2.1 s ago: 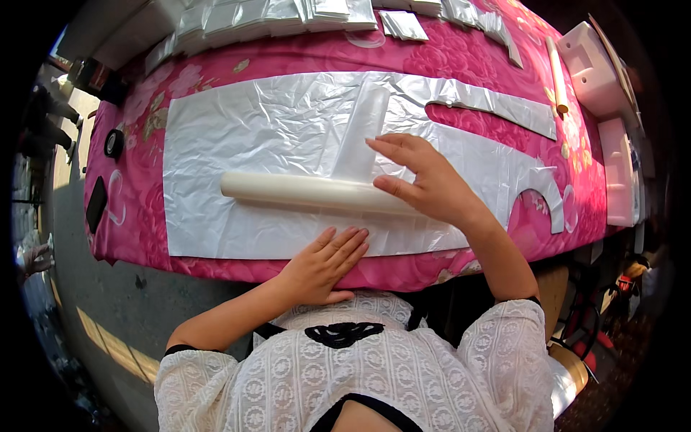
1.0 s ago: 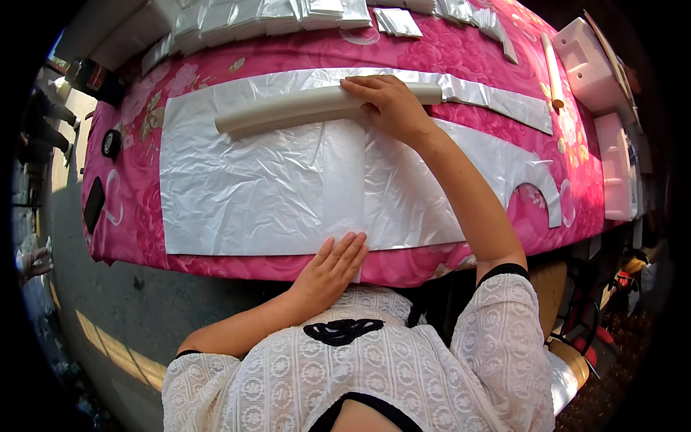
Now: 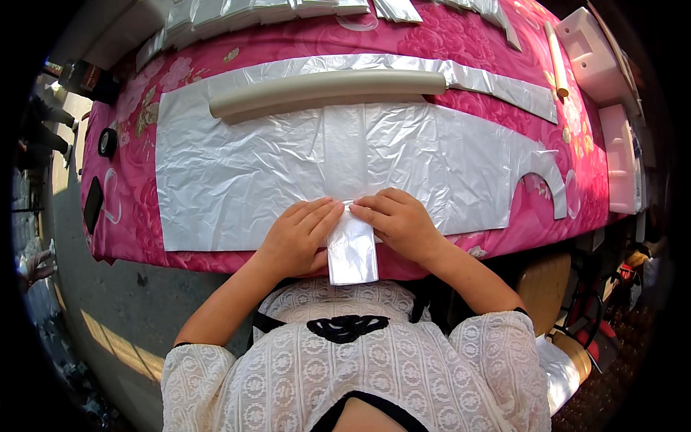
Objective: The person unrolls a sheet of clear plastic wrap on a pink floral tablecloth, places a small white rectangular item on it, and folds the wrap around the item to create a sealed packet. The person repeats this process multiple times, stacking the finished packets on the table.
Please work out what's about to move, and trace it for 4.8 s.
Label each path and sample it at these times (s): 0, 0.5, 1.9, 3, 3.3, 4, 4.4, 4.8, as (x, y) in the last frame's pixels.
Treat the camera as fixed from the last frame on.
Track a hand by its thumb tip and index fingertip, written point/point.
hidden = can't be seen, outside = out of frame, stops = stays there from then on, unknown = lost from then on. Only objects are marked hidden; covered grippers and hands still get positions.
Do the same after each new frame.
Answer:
thin translucent plastic sheet: (350, 221) (346, 162) (353, 201) (351, 176) (346, 175) (335, 175) (278, 285) (389, 29)
left hand: (331, 241)/(342, 205) (355, 224)/(347, 173) (336, 226)/(333, 189) (366, 208)/(345, 154) (374, 205)/(333, 145) (306, 275)/(314, 264) (289, 292)/(289, 289) (288, 249)/(283, 214)
right hand: (370, 224)/(356, 208) (358, 172)/(372, 190) (371, 203)/(368, 198) (352, 169)/(368, 184) (355, 183)/(369, 185) (307, 192)/(305, 144) (278, 294)/(268, 270) (403, 38)/(401, 40)

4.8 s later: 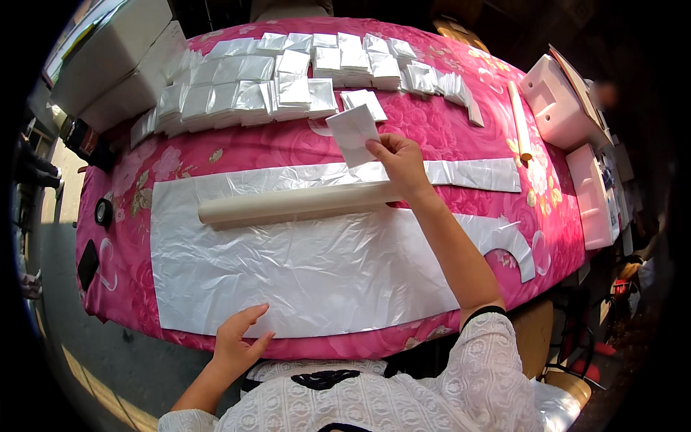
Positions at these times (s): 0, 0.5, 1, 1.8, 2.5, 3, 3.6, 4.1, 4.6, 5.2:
white rolling tube: (306, 201) (306, 201) (332, 273) (366, 273) (365, 272) (375, 273) stops
thin translucent plastic sheet: (354, 135) (372, 103) stops
thin translucent plastic sheet: (302, 254) (302, 254) (302, 254) (374, 246) (301, 259) (293, 246) (304, 248) (305, 247) (306, 246) (274, 237)
left hand: (271, 335)/(266, 307) (274, 322)/(272, 295) (344, 312)/(324, 254) (377, 302)/(371, 253) (216, 280)/(221, 284) (166, 244)/(166, 234) (358, 285)/(355, 251) (357, 287)/(353, 254) (360, 286)/(356, 254) (366, 292)/(361, 253)
right hand: (367, 143)/(366, 143) (350, 150)/(354, 125) (358, 320)/(357, 289) (493, 241)/(498, 241) (359, 352)/(382, 343) (373, 352)/(385, 343) (374, 339)/(388, 340) (400, 157)/(378, 168) (455, 120)/(423, 99) (276, 319)/(257, 283)

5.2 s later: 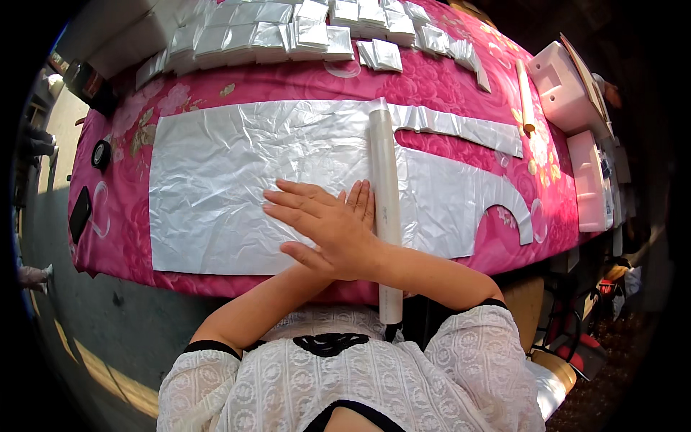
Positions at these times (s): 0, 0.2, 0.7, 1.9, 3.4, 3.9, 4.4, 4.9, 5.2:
white rolling tube: (388, 208) (394, 215) (271, 213) (219, 188) (284, 271) (291, 264) stops
thin translucent plastic sheet: (286, 173) (296, 183) (251, 200) (217, 173) (302, 236) (308, 230) stops
left hand: (377, 234)/(375, 193) (377, 237)/(377, 191) (175, 258)/(175, 216) (233, 294)/(243, 269) (262, 310)/(281, 311) (264, 315)/(282, 315) (262, 315)/(283, 315) (266, 324)/(284, 316) (264, 324)/(282, 315)
right hand: (289, 246)/(273, 203) (399, 234)/(392, 201) (236, 297)/(215, 272) (191, 154)/(209, 134) (327, 199)/(316, 192) (326, 168)/(319, 168) (331, 161)/(329, 160) (361, 166)/(361, 167) (338, 181)/(344, 191)

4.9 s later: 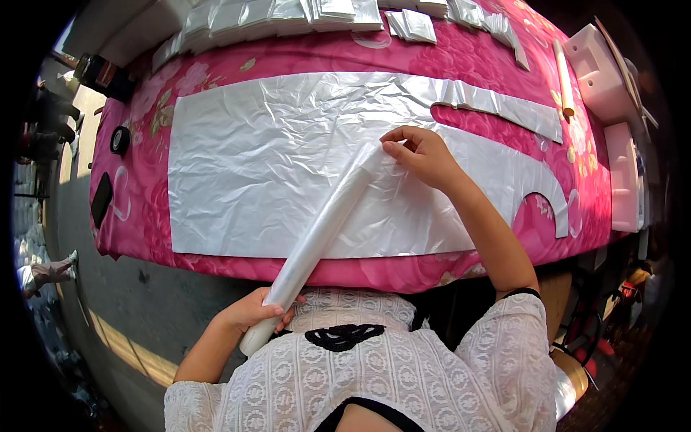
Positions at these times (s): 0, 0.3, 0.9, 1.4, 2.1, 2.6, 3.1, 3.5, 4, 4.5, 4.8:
white rolling tube: (314, 245) (313, 244) (276, 299) (346, 195) (349, 195) (385, 192) (350, 103) stops
thin translucent plastic sheet: (333, 214) (330, 216) (403, 159) (361, 154) (361, 163) (357, 165) (357, 186) (355, 196) (356, 232) (357, 171) (357, 171)
left hand: (284, 312)/(304, 301) (282, 312)/(302, 301) (237, 338)/(245, 321) (334, 255)/(350, 211) (363, 293)/(364, 239) (357, 286)/(365, 235) (352, 279)/(370, 251) (330, 287)/(348, 274) (339, 250)/(351, 214) (357, 230)/(353, 181) (355, 224)/(354, 182)
right hand: (385, 143)/(386, 144) (361, 159)/(368, 170) (454, 91)/(453, 97) (380, 91)/(386, 100) (381, 216)/(370, 180) (423, 205)/(409, 176) (376, 112)/(358, 87) (378, 231)/(352, 215) (378, 235)/(364, 220) (370, 182)/(377, 196) (371, 199)/(377, 166)

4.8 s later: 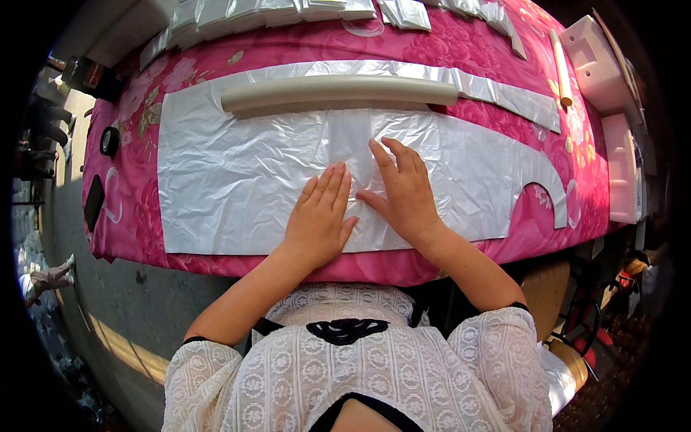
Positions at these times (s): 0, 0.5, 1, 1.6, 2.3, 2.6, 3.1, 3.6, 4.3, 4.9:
white rolling tube: (340, 90) (340, 90) (340, 90) (340, 90) (340, 90) (340, 90) (340, 90) (340, 90) (372, 173) (423, 183)
thin translucent plastic sheet: (351, 162) (358, 185) (345, 175) (347, 167) (349, 168) (329, 200) (291, 261) (416, 17) (426, 16) (426, 16)
thin translucent plastic sheet: (309, 162) (309, 162) (309, 162) (309, 162) (309, 162) (309, 162) (309, 162) (309, 162) (309, 162) (453, 178)
left hand: (350, 217)/(348, 173) (332, 210)/(351, 186) (332, 206)/(315, 167) (347, 192)/(330, 141) (349, 219)/(323, 163) (292, 286)/(301, 279) (278, 278)/(277, 259) (289, 250)/(285, 214) (380, 207)/(367, 138) (426, 212)/(431, 158)
right hand: (366, 191)/(372, 156) (379, 192)/(359, 175) (364, 183)/(366, 184) (360, 170)/(370, 182) (358, 180)/(364, 146) (284, 226)/(291, 163) (306, 241)/(304, 235) (429, 28)/(440, 27) (408, 220)/(407, 184) (526, 179)/(531, 180)

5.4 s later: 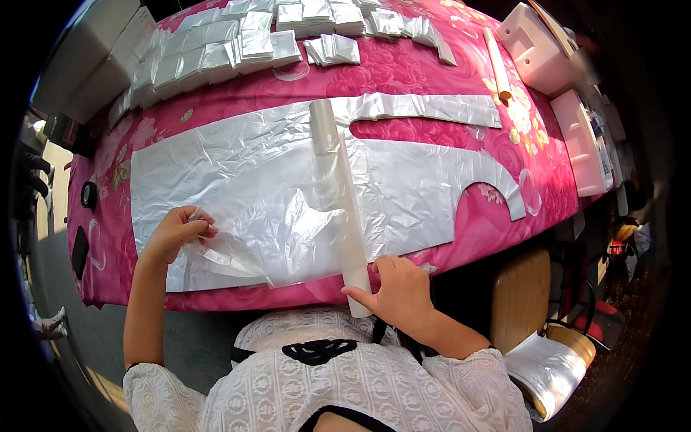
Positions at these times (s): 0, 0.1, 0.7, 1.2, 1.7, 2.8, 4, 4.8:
white rolling tube: (342, 205) (344, 206) (355, 206) (354, 206) (354, 206) (354, 206) (187, 237) (194, 193)
thin translucent plastic sheet: (283, 216) (281, 213) (266, 200) (282, 194) (286, 191) (264, 193) (181, 217) (187, 165)
left hand: (208, 223)/(213, 224) (198, 221)/(202, 222) (309, 227)/(314, 189) (338, 229)/(332, 188) (336, 229)/(332, 188) (345, 227)/(335, 190) (183, 318)/(174, 295) (218, 308)/(233, 273)
right hand: (347, 292)/(372, 276) (350, 294)/(375, 285) (363, 292)/(376, 290) (348, 172)/(365, 198) (442, 85)/(427, 78) (297, 236)/(282, 194) (187, 256)/(166, 233) (166, 161)/(179, 144)

